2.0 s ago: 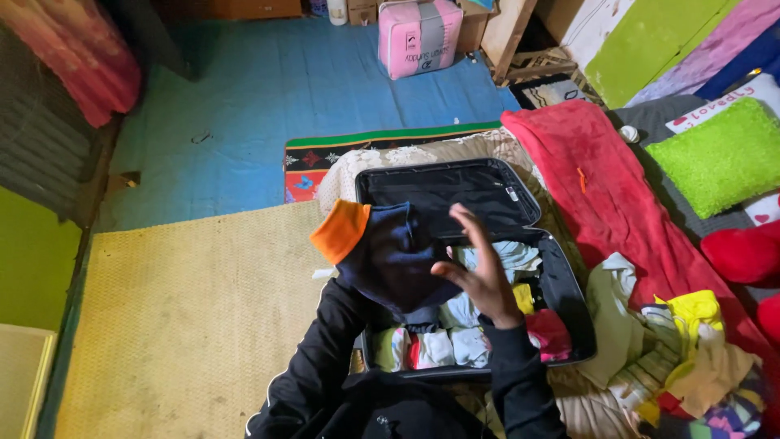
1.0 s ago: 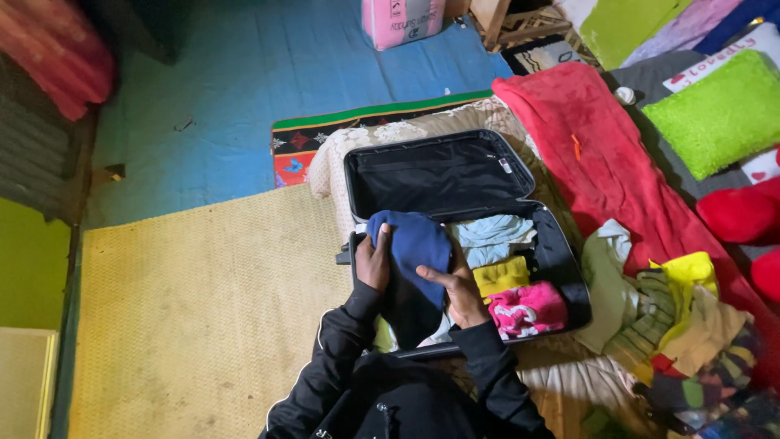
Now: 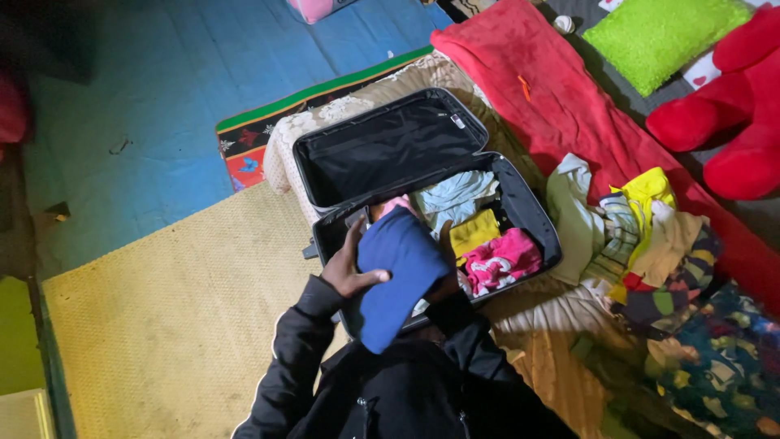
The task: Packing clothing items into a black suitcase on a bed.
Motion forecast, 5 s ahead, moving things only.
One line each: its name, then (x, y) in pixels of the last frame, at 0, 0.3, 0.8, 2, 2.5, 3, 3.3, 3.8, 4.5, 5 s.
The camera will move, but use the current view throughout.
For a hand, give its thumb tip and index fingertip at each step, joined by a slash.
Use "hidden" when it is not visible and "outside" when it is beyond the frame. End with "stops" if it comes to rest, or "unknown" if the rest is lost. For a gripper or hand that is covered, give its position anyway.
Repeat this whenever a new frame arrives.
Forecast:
navy garment with orange trim: (397, 271) (396, 258) (392, 251) (457, 231) (472, 202) (477, 200) (484, 182) (491, 182) (483, 198) (483, 198)
pale mint baby garment: (572, 217) (572, 217) (572, 217) (572, 217) (572, 217) (572, 217) (572, 217) (572, 217) (549, 208) (557, 181)
left hand: (385, 274)/(364, 221) (376, 263)/(374, 259) (365, 247)/(362, 242) (422, 243)/(427, 242) (439, 196)/(450, 198) (450, 202)/(447, 193) (460, 205)/(460, 187) (452, 223)/(465, 205) (424, 267)/(429, 259) (450, 242)/(454, 240)
right hand: (447, 224)/(393, 228) (407, 261)/(421, 228) (407, 259)/(392, 256) (457, 246)/(452, 245) (457, 247)/(460, 240) (467, 248)/(468, 247) (455, 226)/(472, 212) (562, 202)/(562, 200) (534, 253)/(542, 245) (541, 206)/(542, 196)

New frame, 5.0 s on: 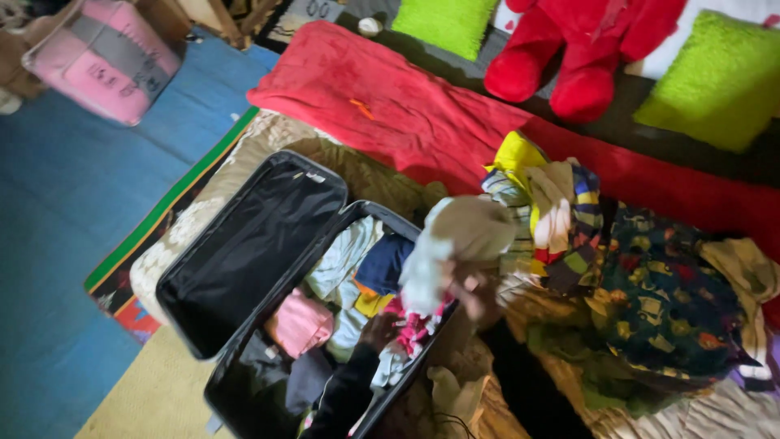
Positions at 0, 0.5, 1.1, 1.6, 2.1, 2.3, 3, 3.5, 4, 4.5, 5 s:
pale mint baby garment: (451, 244) (350, 347) (284, 376) (325, 356) (292, 429) (293, 426) (281, 426) outside (250, 418) outside outside
left hand: (390, 322)/(393, 314) (323, 386)/(308, 334) outside outside outside outside/(229, 422) outside outside outside/(237, 415) outside outside
right hand: (448, 282)/(445, 266) (385, 381)/(373, 368) (332, 331)/(329, 320) (331, 339)/(314, 329) (309, 372)/(291, 363) (302, 382)/(284, 376) (318, 368)/(296, 350) (323, 376)/(305, 371) outside outside outside

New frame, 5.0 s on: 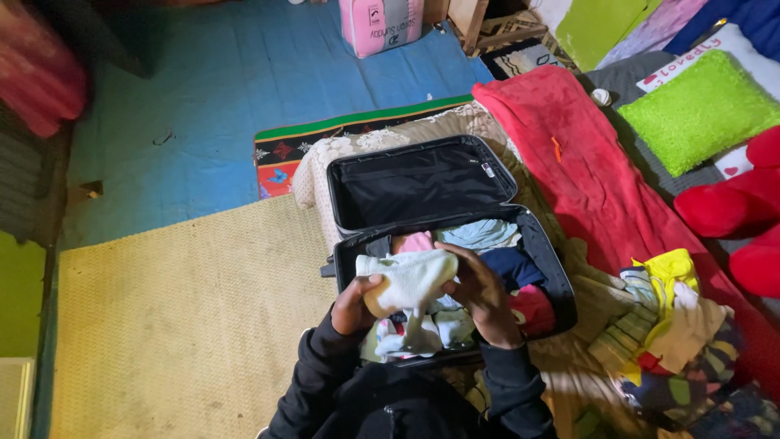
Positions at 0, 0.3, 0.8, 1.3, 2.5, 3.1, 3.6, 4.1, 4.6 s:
pale mint baby garment: (409, 283) (418, 279) (437, 258) (443, 234) (435, 289) (444, 266) (435, 252) (408, 254) (412, 284)
left hand: (375, 274)/(401, 265) (381, 257)/(399, 255) (402, 259)/(409, 245) (408, 266)/(416, 236) (354, 224)/(379, 214) (389, 259)/(391, 217) (402, 233)/(388, 242) (410, 253)/(396, 267) (395, 258)/(399, 240)
right hand: (447, 285)/(439, 246) (467, 280)/(445, 256) (491, 251)/(484, 215) (488, 196)/(468, 173) (507, 238)/(476, 238) (490, 242)/(495, 232) (452, 241)/(463, 242) (419, 264)/(427, 248) (445, 268)/(454, 228)

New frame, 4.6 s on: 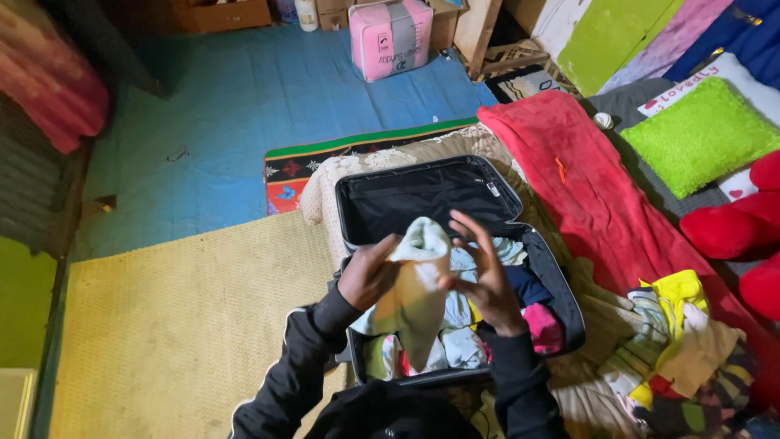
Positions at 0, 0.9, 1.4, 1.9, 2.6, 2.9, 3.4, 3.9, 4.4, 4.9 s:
pale mint baby garment: (414, 287) (387, 258) (383, 308) (403, 305) (417, 313) (402, 326) (433, 316) (441, 270) (448, 267) (433, 284)
left hand: (398, 261)/(401, 244) (386, 229)/(390, 223) (344, 264)/(367, 259) (355, 281)/(382, 280) (385, 295)/(366, 283) (376, 288)/(386, 284) (422, 329)/(417, 317) (432, 303)/(440, 284) (437, 305)/(434, 277) (421, 308)/(425, 282)
right hand: (446, 269)/(455, 232) (354, 302)/(383, 255) (393, 324)/(405, 266) (416, 322)/(409, 311) (426, 345)/(418, 331) (428, 347)/(419, 321) (442, 334)/(438, 324) (469, 289)/(456, 293) (445, 301)/(458, 279) (428, 300)/(430, 278)

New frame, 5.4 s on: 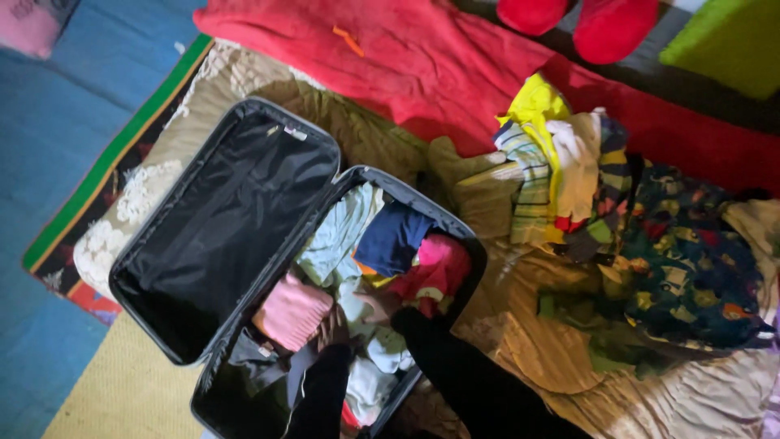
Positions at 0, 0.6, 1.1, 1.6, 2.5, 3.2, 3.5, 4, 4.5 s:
pale mint baby garment: (356, 305) (362, 330) (371, 339) stops
multicolored striped knit sweater: (609, 195) (609, 195) (609, 195) (598, 201) (433, 410) outside outside outside outside
left hand: (360, 334)/(338, 302) (401, 330)/(381, 307) (434, 366)/(431, 341) (429, 366)/(422, 347) outside/(375, 426) outside outside outside outside
right hand: (364, 325)/(354, 292) (446, 357)/(440, 341) (555, 260)/(559, 254) (552, 254)/(559, 240) outside outside outside outside outside

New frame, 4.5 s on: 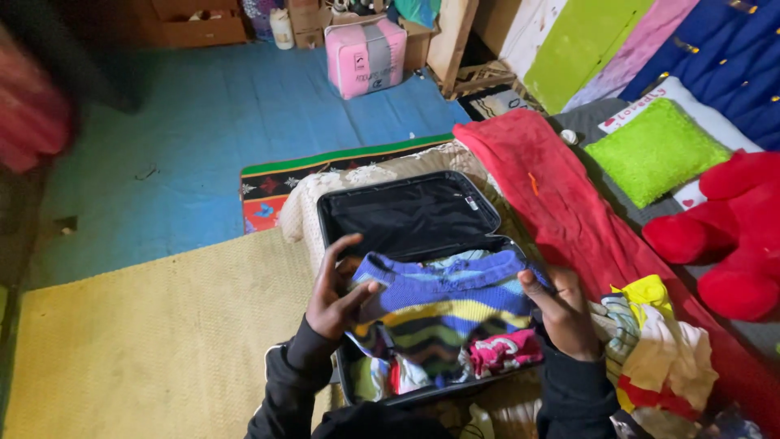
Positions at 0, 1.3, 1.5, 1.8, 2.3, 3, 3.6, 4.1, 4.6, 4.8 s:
multicolored striped knit sweater: (441, 307) (404, 280) (396, 294) (395, 304) (427, 292) (423, 281) (431, 285) (439, 284) (445, 277) (444, 278)
left hand: (380, 287)/(369, 252) (392, 262)/(394, 261) (376, 257)/(389, 255) (384, 279)/(387, 256) (405, 301)/(408, 274) (398, 281)/(392, 257) (400, 293)/(401, 268) (410, 280)/(403, 259) (395, 270)/(400, 256) (397, 268)/(401, 249)
right hand: (524, 271)/(531, 292) (430, 280)/(409, 258) (445, 273)/(453, 240) (427, 270)/(420, 260) (445, 267)/(433, 256) (466, 260)/(455, 251) (476, 265)/(465, 262) (473, 249)/(467, 252) (476, 253)/(469, 245) (472, 256)/(464, 247)

